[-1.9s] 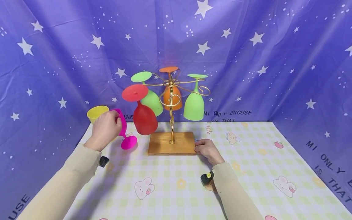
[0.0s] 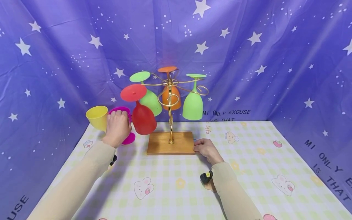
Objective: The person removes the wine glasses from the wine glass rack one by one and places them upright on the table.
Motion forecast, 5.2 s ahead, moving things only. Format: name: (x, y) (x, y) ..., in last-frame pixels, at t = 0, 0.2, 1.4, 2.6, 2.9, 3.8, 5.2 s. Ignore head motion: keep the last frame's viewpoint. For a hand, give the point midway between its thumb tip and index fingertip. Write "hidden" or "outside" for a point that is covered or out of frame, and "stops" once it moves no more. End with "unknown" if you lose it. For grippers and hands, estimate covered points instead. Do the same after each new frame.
left hand: (131, 121) (131, 120) (136, 127) (149, 144) (151, 144) (154, 148) (153, 149)

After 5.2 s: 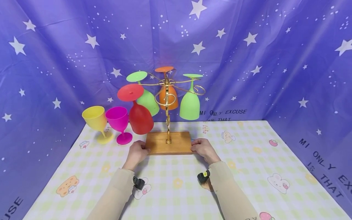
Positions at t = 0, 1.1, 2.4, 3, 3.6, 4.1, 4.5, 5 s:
right hand: (196, 148) (199, 139) (210, 78) (203, 74) (204, 74) (206, 73) (208, 74) (209, 73)

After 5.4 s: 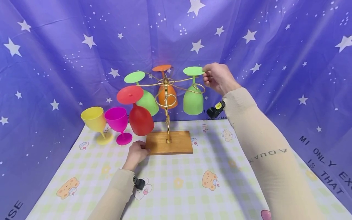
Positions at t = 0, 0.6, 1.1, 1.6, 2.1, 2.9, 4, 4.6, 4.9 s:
green plastic wine glass: (194, 95) (185, 92) (184, 92) (185, 91) (186, 90) (196, 88) (202, 108) (197, 119) (193, 125)
right hand: (207, 69) (197, 69) (196, 68) (198, 66) (201, 67) (217, 70) (221, 95) (217, 104) (213, 109)

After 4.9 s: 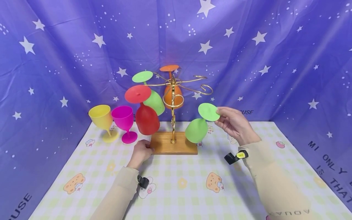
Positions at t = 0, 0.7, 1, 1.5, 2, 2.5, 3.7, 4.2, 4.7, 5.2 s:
green plastic wine glass: (199, 126) (193, 136) (189, 139) (181, 141) (180, 141) (178, 140) (176, 140) (176, 144) (176, 149) (178, 153)
left hand: (156, 148) (156, 148) (159, 144) (168, 143) (168, 144) (166, 141) (163, 138) (166, 140) (168, 144) (170, 146)
right hand: (220, 110) (216, 120) (213, 124) (207, 126) (207, 128) (208, 129) (210, 131) (211, 132) (214, 133) (215, 133)

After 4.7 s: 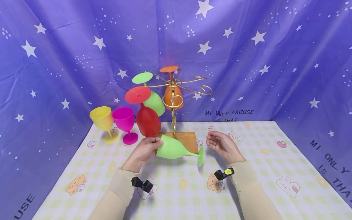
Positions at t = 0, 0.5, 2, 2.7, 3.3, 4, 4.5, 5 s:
green plastic wine glass: (176, 150) (178, 153) (173, 154) (169, 154) (164, 153) (147, 153) (138, 152) (131, 152)
left hand: (168, 144) (170, 147) (170, 144) (170, 146) (165, 146) (151, 146) (141, 145) (136, 146)
right hand: (214, 133) (215, 133) (207, 141) (203, 143) (202, 147) stops

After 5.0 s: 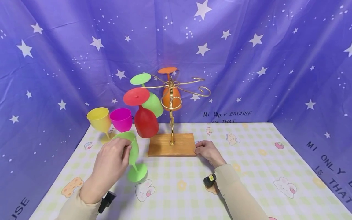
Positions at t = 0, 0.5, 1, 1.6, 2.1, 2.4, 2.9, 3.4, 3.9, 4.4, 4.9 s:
green plastic wine glass: (129, 153) (122, 149) (116, 144) (113, 141) (108, 140) (107, 138) stops
left hand: (134, 147) (127, 143) (120, 137) (117, 135) (113, 133) (112, 132) (111, 132) (111, 131) (113, 131) stops

